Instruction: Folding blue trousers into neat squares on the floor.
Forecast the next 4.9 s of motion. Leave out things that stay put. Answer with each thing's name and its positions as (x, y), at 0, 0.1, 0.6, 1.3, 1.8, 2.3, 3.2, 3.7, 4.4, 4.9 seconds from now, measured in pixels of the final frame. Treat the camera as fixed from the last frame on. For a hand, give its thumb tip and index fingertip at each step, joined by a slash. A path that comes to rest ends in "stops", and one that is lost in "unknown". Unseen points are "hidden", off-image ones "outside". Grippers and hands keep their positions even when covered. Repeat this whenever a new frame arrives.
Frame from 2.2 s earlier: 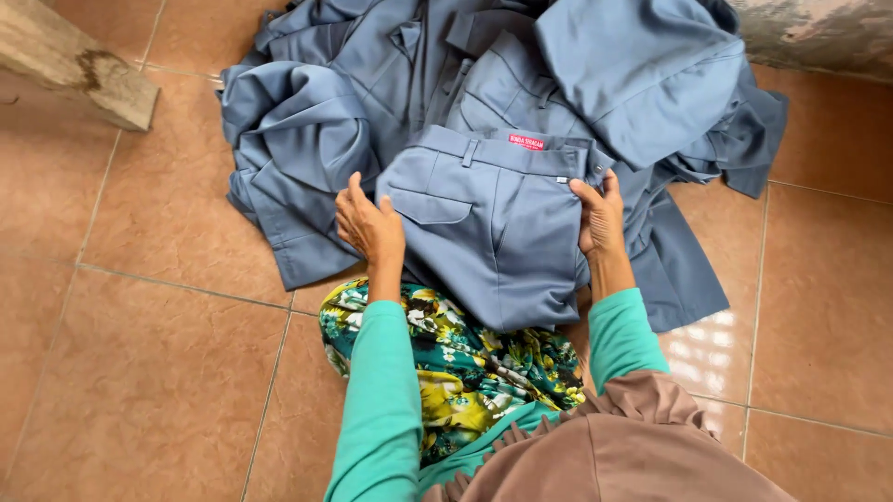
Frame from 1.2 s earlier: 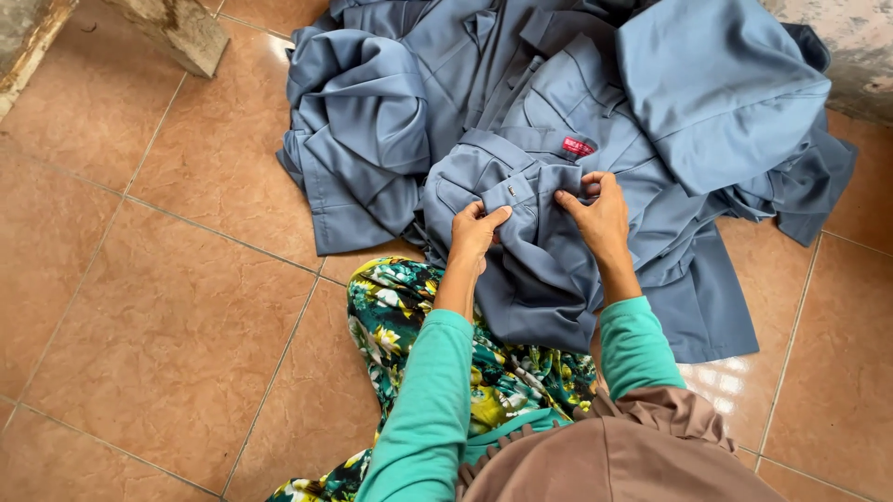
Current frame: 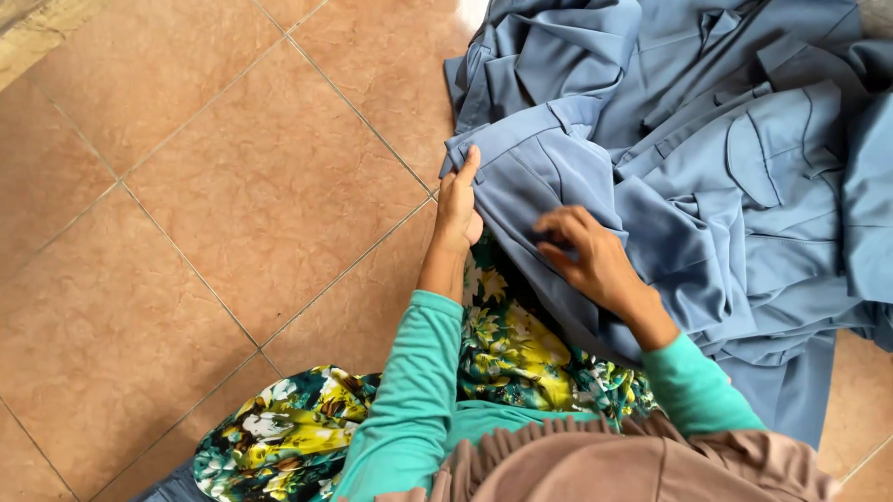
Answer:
blue trousers: (565, 216) (570, 219) (568, 233) (492, 157) (416, 158) (307, 245) (275, 263) (255, 281) (250, 300) (224, 308)
left hand: (477, 151)/(478, 153) (478, 151)/(478, 153) (460, 146)/(461, 148) (334, 134)/(334, 140) (215, 230)/(225, 235) (214, 353)/(258, 348) (204, 358)/(224, 353) (285, 287)/(312, 292) (252, 346)/(274, 335) (233, 330)/(259, 319)
right hand: (539, 249)/(534, 227) (561, 271)/(551, 255) (628, 296)/(609, 292) (504, 182)/(502, 181) (368, 171)/(372, 177) (282, 285)/(288, 291) (359, 270)/(355, 273) (368, 287)/(337, 287) (366, 307)/(353, 298) (356, 233)/(348, 236)

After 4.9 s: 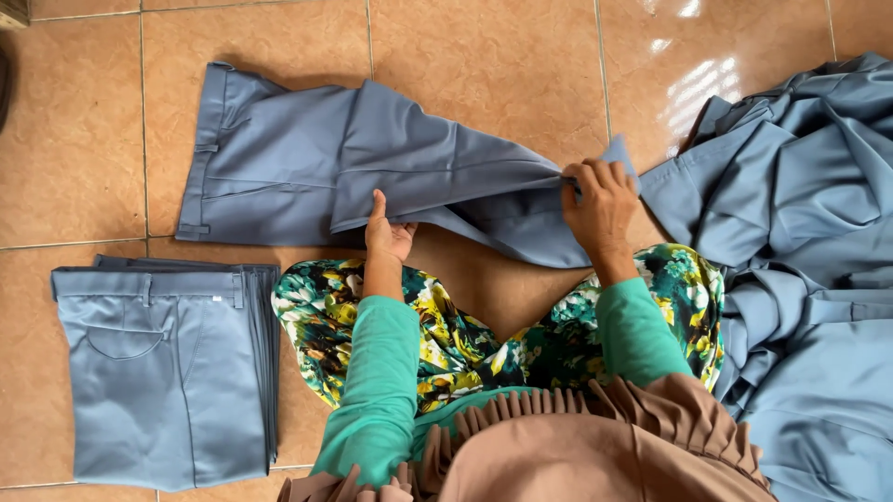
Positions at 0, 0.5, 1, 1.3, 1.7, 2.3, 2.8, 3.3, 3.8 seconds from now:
blue trousers: (398, 165) (393, 166) (369, 151) (362, 117) (386, 177) stops
left hand: (375, 187)/(393, 194) (366, 187)/(386, 193) (337, 144)/(359, 152) (288, 97)/(306, 102) (355, 194)/(327, 221) (443, 236)/(442, 226) (457, 213)/(479, 232) (380, 185)/(384, 191) (368, 211)/(364, 226)
right hand: (569, 184)/(566, 183) (524, 271)/(521, 270) (552, 221)/(547, 222) (593, 138)/(580, 151) (578, 233)/(567, 237) (577, 221)/(595, 214) (589, 181)/(606, 164) (577, 191)/(587, 179) (571, 202)/(582, 186)

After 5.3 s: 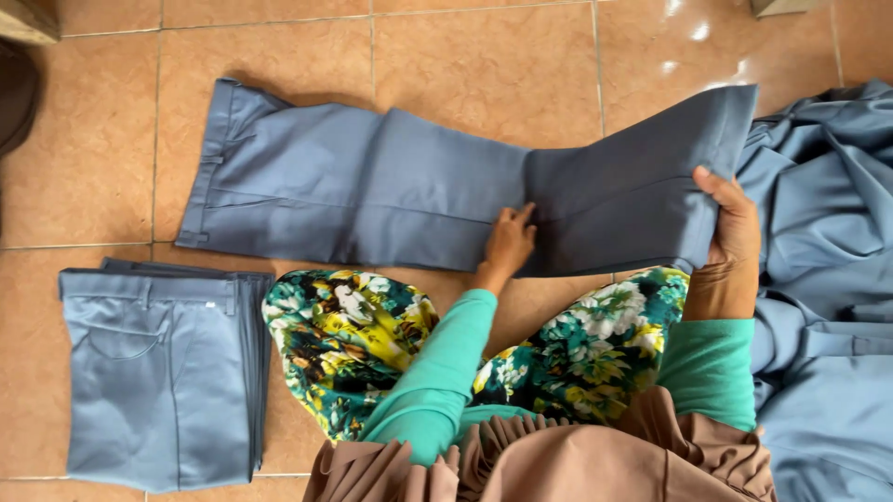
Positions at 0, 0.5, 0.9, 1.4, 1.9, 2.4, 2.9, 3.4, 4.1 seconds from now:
blue trousers: (453, 192) (430, 189) (411, 194) (409, 195) (415, 193) (415, 192) (417, 196) (432, 193) (455, 204)
left hand: (531, 227)/(530, 202) (490, 224)/(498, 199) (430, 206)/(420, 202) (423, 215)/(412, 215) (481, 207)/(479, 182) (494, 182)/(491, 155) (447, 206)/(425, 182) (471, 235)/(455, 213) (548, 300)/(546, 303)
right hand: (694, 173)/(699, 156) (511, 165)/(524, 132) (535, 186)/(541, 171) (542, 215)/(558, 190) (492, 195)/(495, 170) (504, 175)/(511, 147) (596, 180)/(618, 165) (617, 192)/(622, 178) (463, 212)/(476, 182)

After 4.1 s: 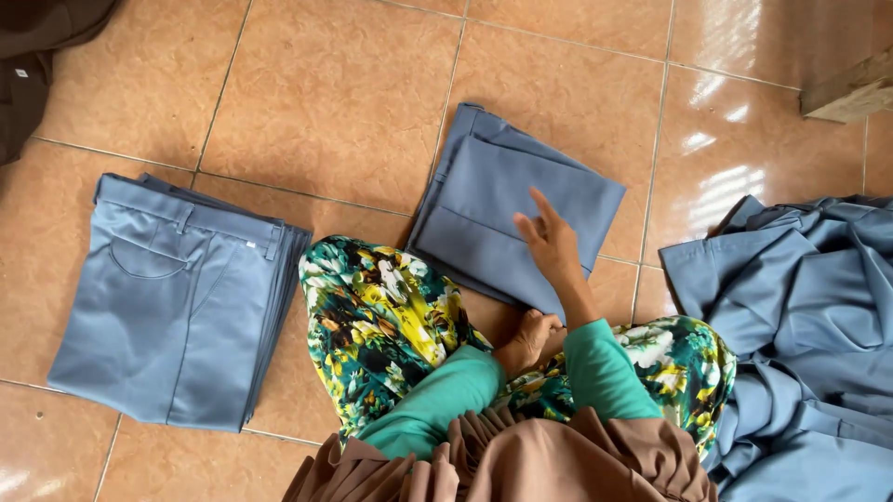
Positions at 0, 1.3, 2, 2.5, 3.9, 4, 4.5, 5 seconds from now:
blue trousers: (513, 209) (538, 215) (534, 216) (534, 216) (532, 221) (532, 223) (475, 227) (496, 200)
left hand: (562, 324)/(558, 327) (469, 229)/(458, 201) (525, 215)/(523, 185) (522, 188)/(525, 155) (469, 235)/(441, 225) (475, 239)/(447, 231) (459, 227)/(431, 214) (553, 263)/(551, 290)
right hand: (521, 218)/(537, 194) (576, 257)/(587, 228) (552, 213)/(568, 189) (562, 186)/(576, 161) (567, 246)/(589, 223) (550, 266)/(584, 232) (541, 308)/(527, 276) (552, 268)/(552, 262)

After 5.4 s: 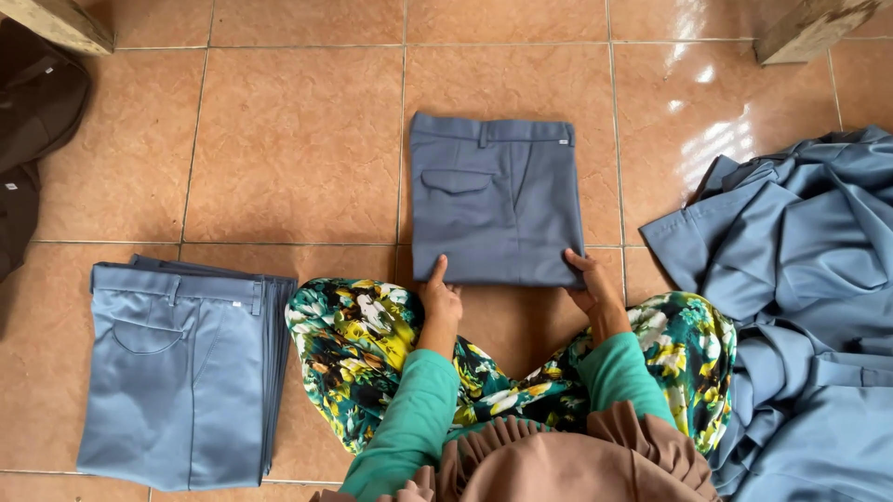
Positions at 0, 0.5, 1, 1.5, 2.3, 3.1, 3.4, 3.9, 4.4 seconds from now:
blue trousers: (495, 204) (490, 207) (497, 207) (497, 200) (497, 200) (494, 204) (488, 208) (481, 237) (469, 223)
left hand: (445, 253)/(431, 262) (415, 241)/(402, 236) (431, 234)/(410, 226) (512, 240)/(505, 210) (504, 245)/(498, 217) (530, 285)/(529, 296) (525, 279)/(513, 292) (515, 311)/(499, 321) (445, 264)/(442, 258)
right hand: (562, 251)/(562, 246) (560, 226)/(571, 217) (574, 203)/(580, 199) (527, 224)/(547, 202) (526, 225)/(548, 202) (551, 265)/(585, 241) (535, 269)/(544, 269) (557, 199)/(581, 209) (576, 186)/(592, 172)

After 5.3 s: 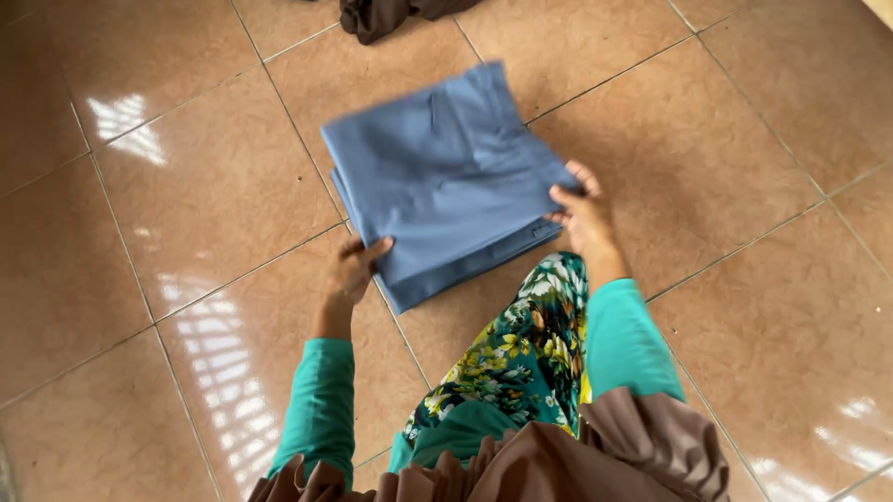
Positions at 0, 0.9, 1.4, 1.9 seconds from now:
blue trousers: (444, 170) (446, 191) stops
left hand: (395, 239)/(389, 222) (398, 275)/(365, 258) (393, 280)/(362, 264) (441, 252)/(418, 218)
right hand: (555, 186)/(572, 162) (555, 207)/(563, 203) (550, 221)/(556, 218) (549, 215)/(555, 192)

